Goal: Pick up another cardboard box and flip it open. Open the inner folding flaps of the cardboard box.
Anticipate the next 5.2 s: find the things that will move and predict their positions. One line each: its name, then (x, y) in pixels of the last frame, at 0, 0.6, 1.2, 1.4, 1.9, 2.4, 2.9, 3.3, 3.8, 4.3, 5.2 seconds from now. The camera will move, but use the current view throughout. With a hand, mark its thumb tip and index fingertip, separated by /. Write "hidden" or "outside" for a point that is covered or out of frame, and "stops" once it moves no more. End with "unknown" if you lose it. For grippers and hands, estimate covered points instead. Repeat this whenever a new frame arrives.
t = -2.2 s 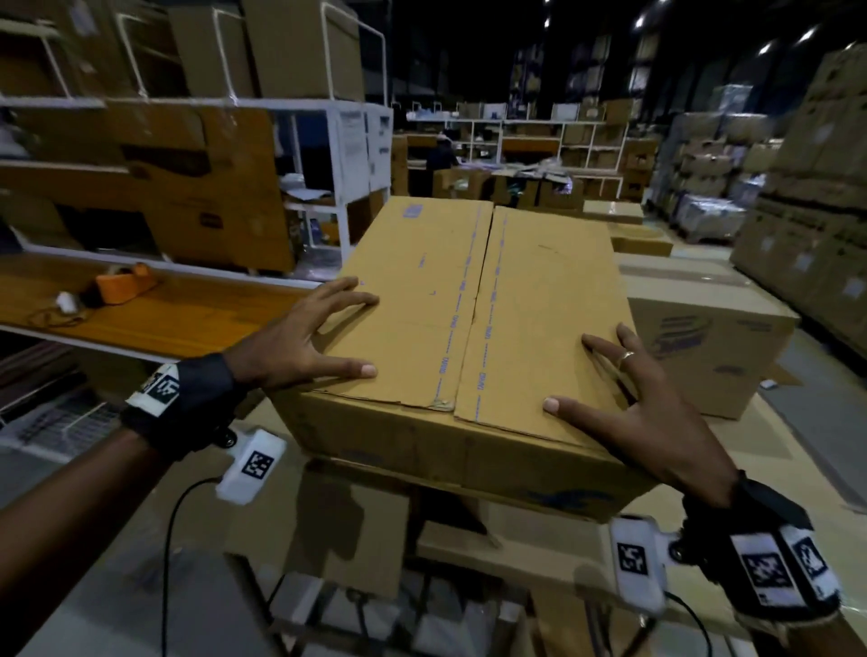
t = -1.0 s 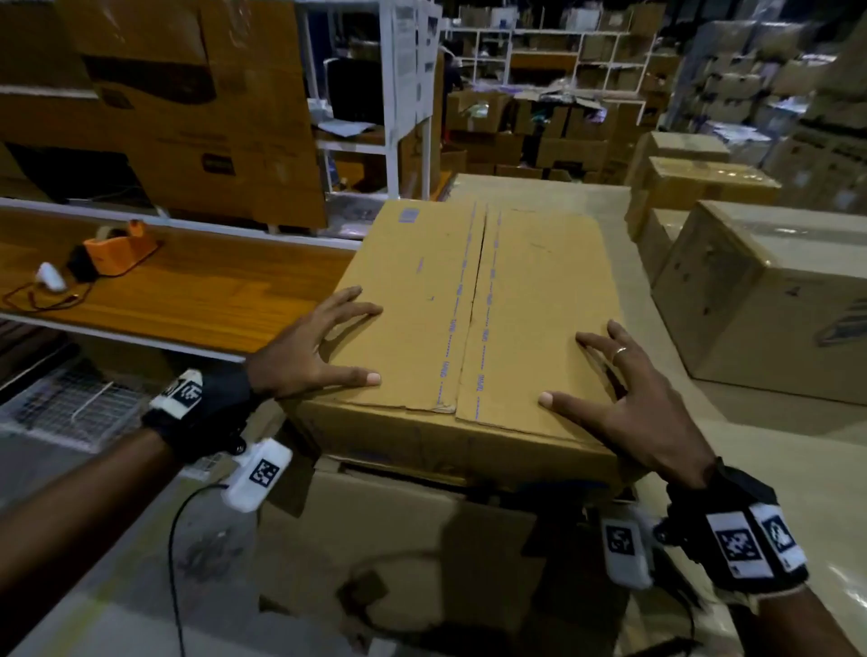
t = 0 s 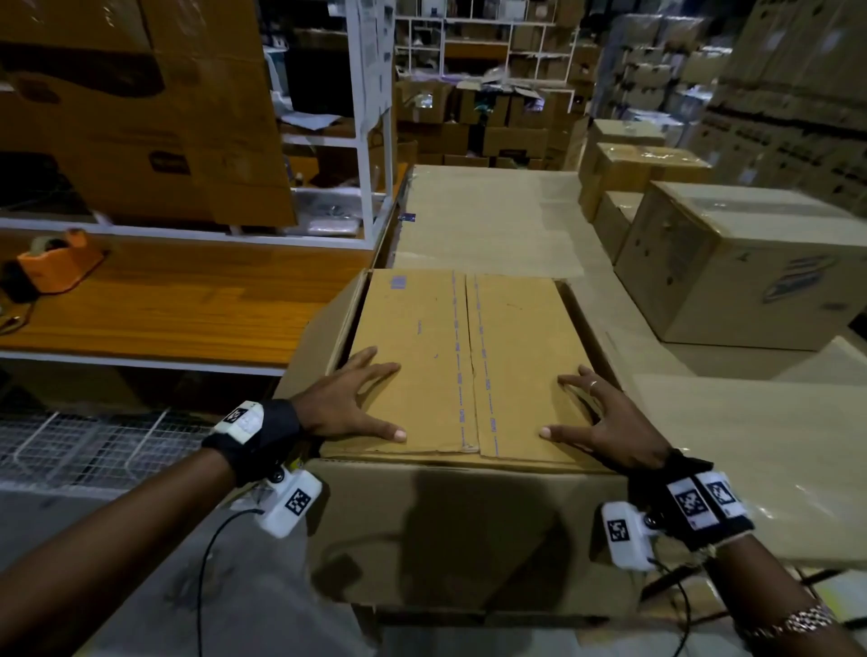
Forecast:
yellowish-brown cardboard box: (463, 366) (469, 363) (458, 369) (460, 368) (444, 351) (436, 359) (429, 364) (404, 369) (433, 367) (479, 373) (452, 378)
left hand: (402, 437)/(398, 364) (406, 432)/(403, 362) (464, 464)/(451, 411) (459, 430)/(447, 386) (288, 371)/(298, 344) (290, 437)/(292, 405) (282, 432)/(294, 405) (385, 448)/(392, 412) (545, 479)/(527, 436) (666, 479)/(674, 428) (653, 485)/(637, 442)
right hand: (545, 434)/(559, 377) (536, 411)/(550, 369) (489, 376)/(483, 364) (482, 353)/(474, 342) (339, 313)/(326, 283) (321, 377)/(332, 340) (326, 374)/(335, 339) (419, 369)/(437, 323) (502, 375)/(507, 333) (748, 322)/(727, 314) (667, 410)/(682, 381)

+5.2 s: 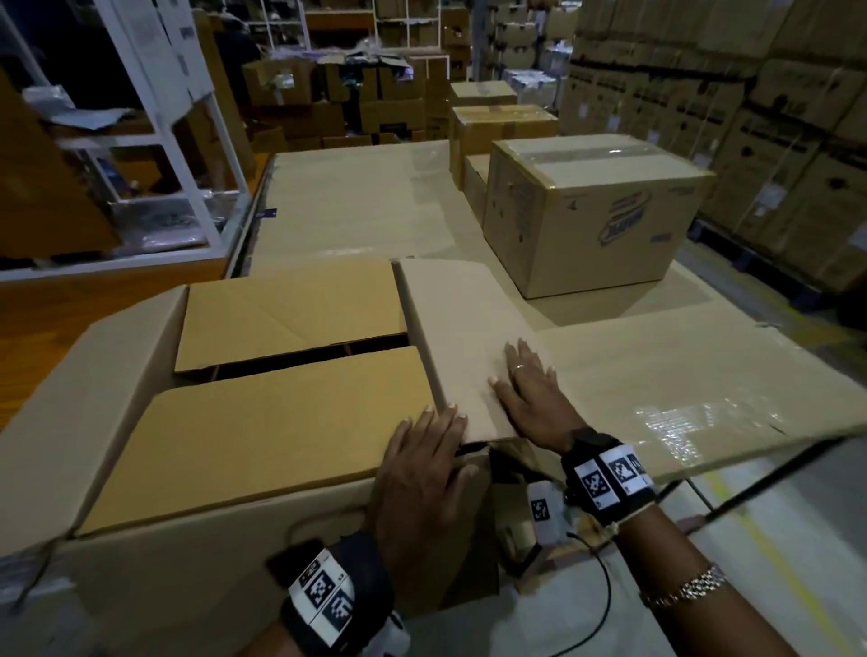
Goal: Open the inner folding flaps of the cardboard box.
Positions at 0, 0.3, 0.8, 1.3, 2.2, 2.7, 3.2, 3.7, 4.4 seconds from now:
yellowish-brown cardboard box: (284, 393) (285, 399) (283, 386) (283, 386) (270, 354) (303, 365) (311, 375) (281, 374) (275, 389)
left hand: (474, 463)/(463, 420) (472, 465)/(461, 417) (349, 417)/(338, 349) (243, 305)/(230, 284) (254, 292)/(242, 226) (263, 302)/(268, 269) (253, 284)/(268, 270) (255, 330)/(258, 275) (249, 415)/(252, 364)
right hand: (495, 378)/(511, 345) (475, 386)/(490, 355) (427, 333)/(438, 294) (302, 276)/(314, 270) (305, 275)/(317, 214) (325, 293)/(328, 254) (332, 278)/(329, 265) (282, 286)/(283, 257) (286, 410)/(325, 369)

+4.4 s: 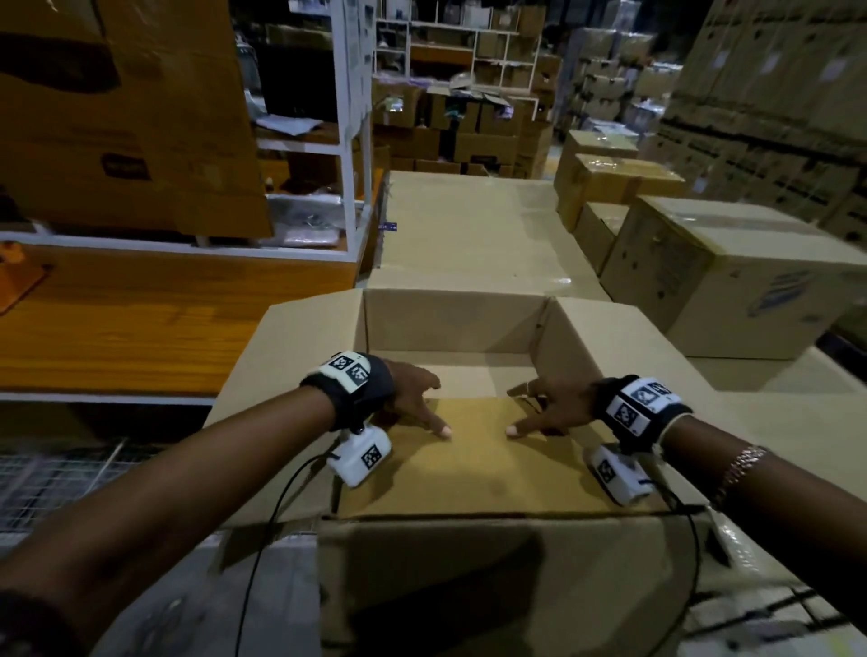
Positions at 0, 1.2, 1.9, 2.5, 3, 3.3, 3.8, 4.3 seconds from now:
yellowish-brown cardboard box: (461, 406) (476, 457) (461, 424) (452, 410) (450, 401) (429, 390) stops
left hand: (453, 429)/(437, 378) outside (481, 544)/(438, 514) (479, 528)/(432, 508) (485, 527)/(439, 490) (587, 527)/(555, 463) (826, 536)/(802, 481) outside/(840, 383)
right hand: (505, 433)/(508, 396) outside (534, 540)/(543, 515) (537, 536)/(544, 510) (530, 547)/(539, 501) (607, 526)/(613, 459) outside outside

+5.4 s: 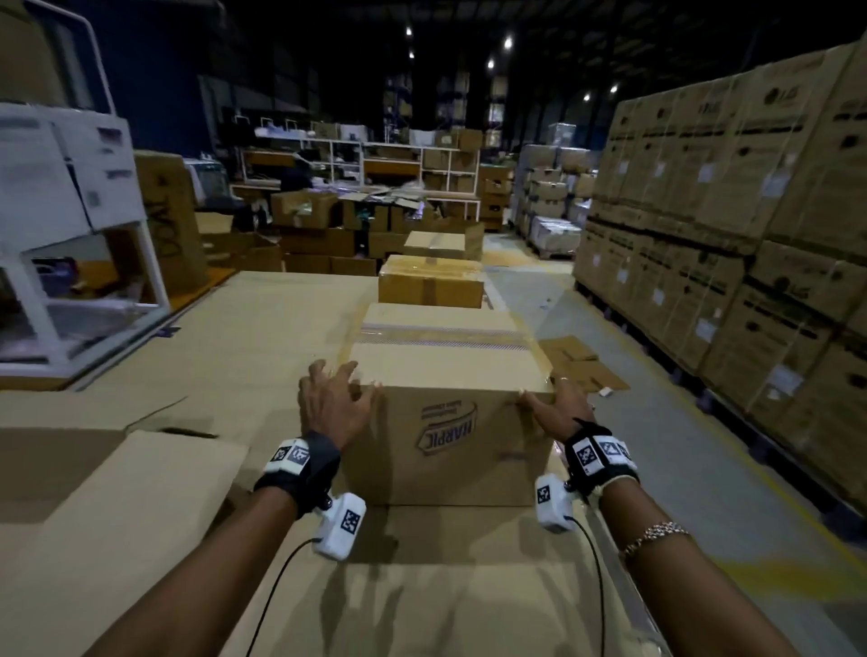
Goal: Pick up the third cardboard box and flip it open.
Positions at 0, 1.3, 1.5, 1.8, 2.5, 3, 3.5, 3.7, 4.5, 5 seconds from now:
Harpic cardboard box with blue print: (444, 400) (427, 567) (428, 585) (428, 594) (433, 560) (428, 563) (431, 566) (437, 577) (444, 604) (435, 571)
left hand: (375, 385)/(354, 367) outside/(313, 589) outside outside (338, 499)/(301, 441) (342, 616)/(280, 542) (358, 597)/(304, 507) outside/(295, 537) outside outside
right hand: (517, 389)/(551, 375) (553, 541)/(599, 499) (519, 554)/(560, 506) (491, 608)/(546, 556) (477, 641)/(530, 551) (536, 543)/(549, 502) (499, 584)/(554, 505) (514, 647)/(575, 538) outside outside

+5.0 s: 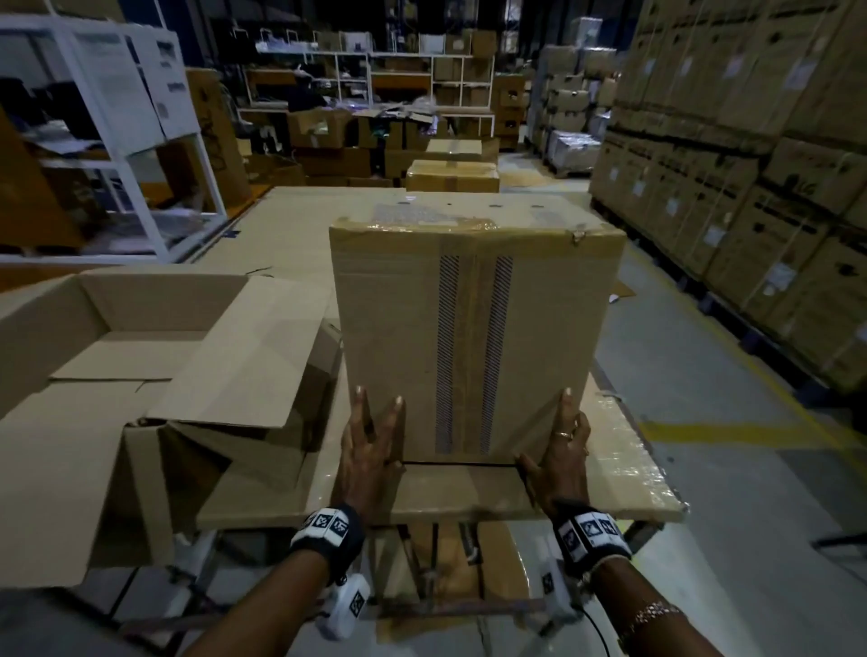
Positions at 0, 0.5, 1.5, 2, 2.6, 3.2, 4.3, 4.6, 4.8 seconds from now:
Harpic cardboard box with blue print: (471, 332) (466, 327) (467, 316) (480, 329) (508, 406) (478, 394) (456, 369) (468, 364) (475, 359)
left hand: (402, 478)/(400, 397) (431, 355)/(395, 273) (416, 393)/(376, 333) (414, 412)/(383, 386) (426, 531)/(342, 396) (397, 487)/(366, 391) (390, 337)/(379, 310) (395, 339)/(388, 309) (401, 337)/(394, 306)
right hand: (516, 458)/(570, 390) (478, 348)/(551, 284) (494, 402)/(551, 341) (551, 376)/(619, 302) (577, 572)/(690, 406) (545, 488)/(613, 403) (514, 338)/(540, 317) (522, 342)/(539, 309) (530, 343)/(542, 313)

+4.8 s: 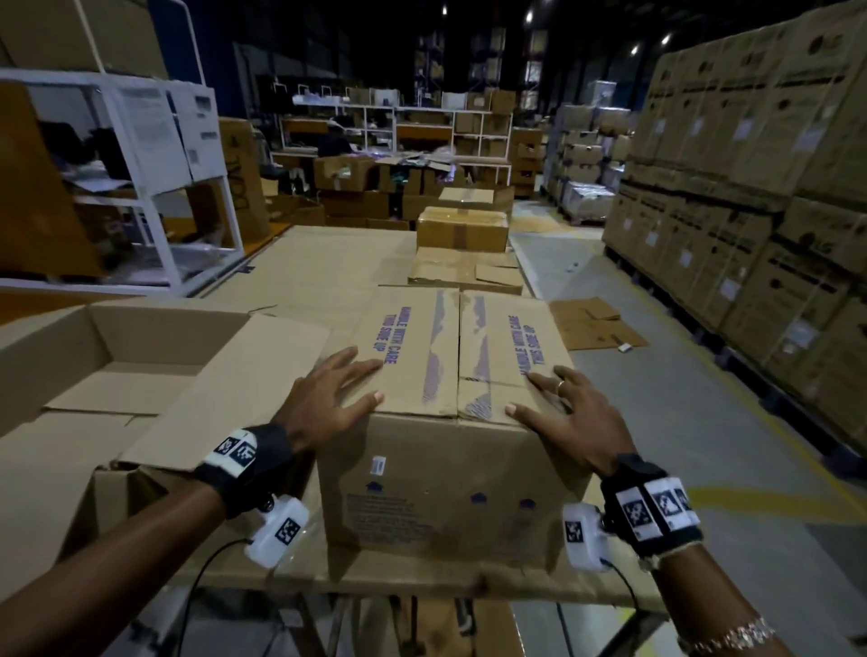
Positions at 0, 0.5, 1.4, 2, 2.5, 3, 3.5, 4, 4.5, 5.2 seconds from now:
Harpic cardboard box with blue print: (458, 420) (468, 419) (456, 430) (385, 368) (77, 303) outside outside outside outside outside
left hand: (380, 394)/(379, 359) (390, 409)/(392, 370) (376, 422)/(377, 362) (253, 342)/(280, 274) outside outside outside outside outside outside
right hand: (516, 407)/(533, 373) (548, 432)/(554, 384) (528, 411)/(522, 368) (477, 335)/(473, 281) (158, 257)/(209, 200) outside/(33, 174) outside/(33, 220) outside (0, 356)/(48, 320) outside/(41, 315)

